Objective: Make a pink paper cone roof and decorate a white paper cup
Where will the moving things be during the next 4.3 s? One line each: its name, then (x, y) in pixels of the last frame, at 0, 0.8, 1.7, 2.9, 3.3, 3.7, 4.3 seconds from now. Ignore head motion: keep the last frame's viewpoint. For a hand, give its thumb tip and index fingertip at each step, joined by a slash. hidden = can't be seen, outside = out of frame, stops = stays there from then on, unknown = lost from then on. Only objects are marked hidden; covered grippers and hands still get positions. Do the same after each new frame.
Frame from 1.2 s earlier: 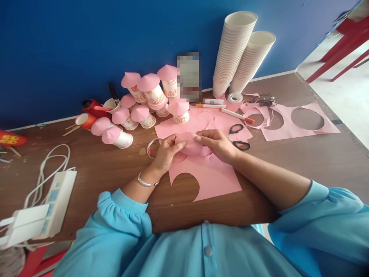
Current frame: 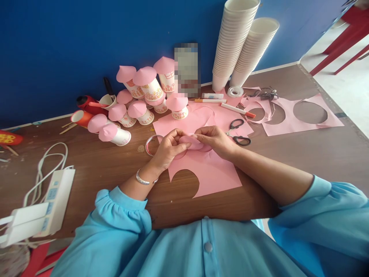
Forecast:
pink paper circle (cone roof): (191, 142) (189, 139) (188, 138) (184, 140) (183, 135) (180, 135) (186, 142)
left hand: (192, 147)/(185, 138) (186, 136)/(182, 141) (187, 139)/(185, 139) (180, 131)/(176, 137) (180, 130)/(180, 133) (179, 132)/(180, 132) (186, 140)/(187, 140)
right hand: (190, 134)/(201, 143) (191, 133)/(201, 142) (194, 134)/(201, 139) (190, 139)/(200, 145) (189, 139)/(198, 145) (187, 142)/(199, 145) (191, 134)/(197, 137)

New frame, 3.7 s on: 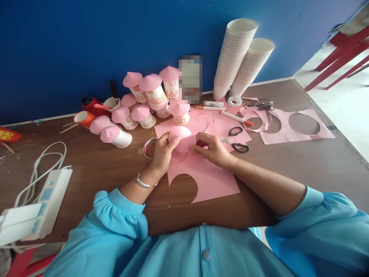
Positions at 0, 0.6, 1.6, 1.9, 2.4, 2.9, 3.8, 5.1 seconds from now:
pink paper circle (cone roof): (182, 139) (188, 146) (190, 145) (190, 144) (190, 145) (190, 145) (193, 143) (191, 150)
left hand: (181, 137)/(182, 137) (187, 145)/(188, 145) (188, 145)/(186, 145) (191, 147)/(191, 141) (182, 140)/(183, 144) (191, 147)/(187, 143) (187, 141)/(184, 142) (193, 145)/(187, 142)
right hand: (188, 147)/(199, 150) (193, 139)/(197, 142) (196, 140)/(196, 130) (196, 139)/(196, 130) (196, 140)/(195, 131) (196, 139)/(196, 130) (195, 142)/(195, 132) (211, 150)/(208, 147)

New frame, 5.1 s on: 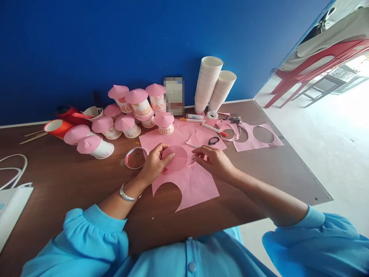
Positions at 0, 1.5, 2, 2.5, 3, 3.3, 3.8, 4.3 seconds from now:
white and blue glue stick: (195, 117) (183, 128) (183, 150) (184, 149) (181, 153) (179, 158) (188, 143) (183, 153)
clear glue stick cap: hidden hidden (175, 153) (176, 151) (175, 152) (171, 148) (166, 144) hidden
left hand: (177, 153)/(172, 151) (172, 150)/(168, 142) (178, 156)/(177, 150) (180, 152)/(177, 153) (177, 149)/(173, 158) (176, 154)/(170, 162) (166, 145)/(166, 143) (184, 159)/(181, 147)
right hand: (194, 158)/(191, 155) (184, 130)/(180, 126) (184, 150)/(182, 150) (185, 151)/(182, 147) (188, 151)/(182, 150) (182, 160)/(178, 155) (189, 145)/(187, 142) (187, 151)/(184, 149)

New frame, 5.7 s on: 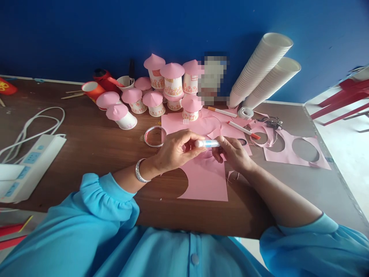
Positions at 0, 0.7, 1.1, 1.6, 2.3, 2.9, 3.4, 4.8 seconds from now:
pink paper circle (cone roof): (202, 153) (202, 153) (202, 153) (202, 153) (199, 146) stops
white and blue glue stick: (208, 143) (208, 144) (208, 145) (229, 128) (208, 137) (204, 137) (212, 130) (197, 138)
left hand: (205, 148)/(203, 143) (204, 148)/(202, 142) (205, 148)/(203, 142) (203, 147)/(201, 133) (195, 149)/(190, 152) stops
right hand: (218, 136)/(217, 157) (217, 138)/(206, 140) (216, 137)/(206, 146) (231, 128)/(230, 129) (202, 138)/(202, 136) (200, 139)/(199, 137) (207, 132)/(206, 131) (194, 140)/(194, 139)

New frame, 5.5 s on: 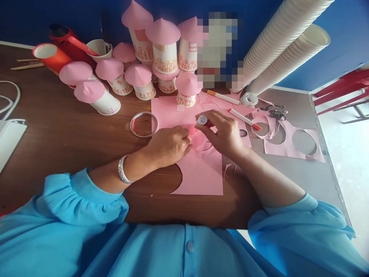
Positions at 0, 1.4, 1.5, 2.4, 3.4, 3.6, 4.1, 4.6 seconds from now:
white and blue glue stick: (201, 122) (207, 121) (204, 123) (203, 121) (220, 107) (213, 112) (198, 125) (198, 123)
left hand: (191, 142)/(184, 144) (191, 142)/(183, 145) (191, 141)/(183, 145) (191, 142)/(183, 145) (190, 137)/(189, 138) (197, 133)/(194, 123) (201, 133)/(192, 125) (200, 133)/(186, 125)
right hand: (198, 123)/(196, 122) (204, 124)/(203, 122) (201, 127)/(200, 125) (201, 123)/(200, 123) (225, 106)/(224, 105) (219, 115)/(216, 110) (210, 124)/(200, 120) (214, 126)/(203, 123)

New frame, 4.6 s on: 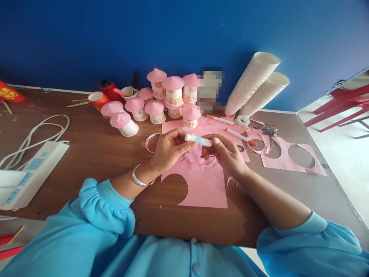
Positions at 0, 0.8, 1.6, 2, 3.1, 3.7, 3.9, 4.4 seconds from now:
white and blue glue stick: (199, 140) (200, 140) (219, 128) (215, 131) (211, 133) (208, 136) (208, 133) (221, 126)
clear glue stick cap: (186, 129) (186, 129) (186, 129) (186, 129) (196, 131) (198, 136) (198, 132) (213, 123)
left hand: (200, 147)/(190, 142) (201, 148)/(192, 140) (192, 150)/(194, 138) (194, 152)/(194, 147) (199, 135)/(196, 130) (199, 138)/(197, 135) (199, 139)/(201, 128) (189, 152)/(193, 139)
right hand: (211, 142)/(203, 140) (208, 144)/(208, 140) (221, 132)/(224, 129) (221, 134)/(220, 133) (219, 136)/(217, 135) (212, 139)/(213, 137) (215, 134)/(215, 134) (223, 131)/(220, 125)

